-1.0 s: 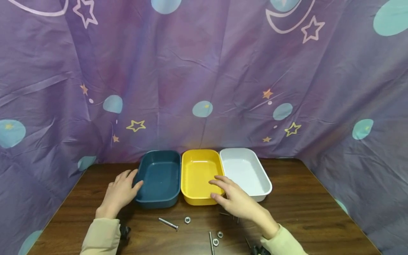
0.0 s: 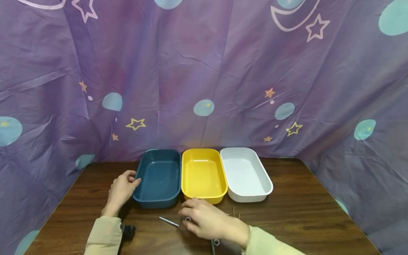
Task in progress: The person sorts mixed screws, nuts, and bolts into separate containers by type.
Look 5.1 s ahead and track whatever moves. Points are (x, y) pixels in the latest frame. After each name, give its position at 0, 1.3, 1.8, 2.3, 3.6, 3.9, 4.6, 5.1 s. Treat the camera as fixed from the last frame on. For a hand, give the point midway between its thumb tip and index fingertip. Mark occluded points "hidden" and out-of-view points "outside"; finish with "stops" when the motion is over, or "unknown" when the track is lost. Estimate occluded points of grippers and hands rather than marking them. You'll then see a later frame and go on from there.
long silver bolt: (170, 222) (167, 229) (165, 231) (158, 218) (150, 173) (152, 170) (154, 175) (160, 178)
right hand: (189, 217) (183, 227) (181, 228) (174, 216) (163, 173) stops

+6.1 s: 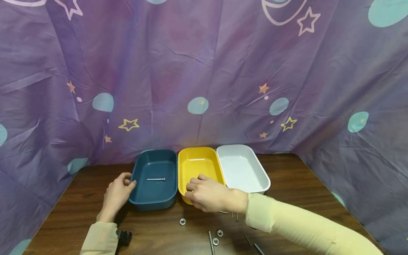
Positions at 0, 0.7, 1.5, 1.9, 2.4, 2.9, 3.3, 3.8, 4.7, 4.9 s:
long silver bolt: (211, 243) (211, 243) (211, 243) (211, 242) (204, 237) (184, 229) (170, 208) (157, 187) (150, 177) (149, 179)
right hand: (198, 198) (218, 226) (219, 238) (222, 237) (210, 234) (190, 223) (176, 205) (164, 184) (158, 175) (156, 177)

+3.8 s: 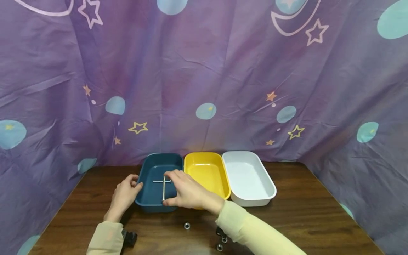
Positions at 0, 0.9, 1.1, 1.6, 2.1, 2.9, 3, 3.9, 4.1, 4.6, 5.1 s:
long silver bolt: (164, 189) (157, 179) (155, 181) (154, 186) (150, 191) stops
right hand: (171, 187) (164, 177) (162, 180) (159, 183) (161, 183) (180, 195) (188, 198) (245, 230) (252, 235) (267, 254) outside

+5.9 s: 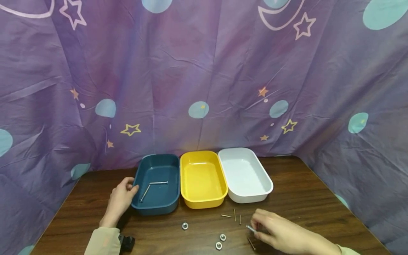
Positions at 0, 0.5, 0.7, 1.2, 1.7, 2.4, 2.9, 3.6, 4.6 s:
long silver bolt: (253, 230) (219, 224) (205, 221) (175, 210) (161, 192) (153, 181) (152, 184) (150, 189) (150, 189)
right hand: (258, 230) (225, 222) (212, 221) (184, 211) (168, 192) (160, 179) (159, 181) (156, 177) (179, 190)

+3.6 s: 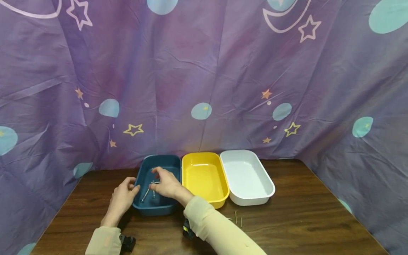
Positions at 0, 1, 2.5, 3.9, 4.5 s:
right hand: (158, 177) (181, 191) (229, 230) (231, 244) (231, 236)

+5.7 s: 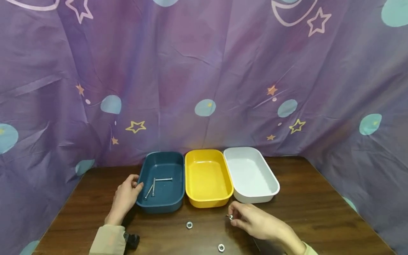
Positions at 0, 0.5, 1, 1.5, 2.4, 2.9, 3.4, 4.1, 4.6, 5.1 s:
silver hex nut: (231, 217) (224, 195) (213, 185) (205, 172) (201, 181) stops
right hand: (236, 217) (230, 196) (219, 185) (211, 173) (204, 171) (205, 170) (203, 199) (193, 221) (196, 226) (195, 227)

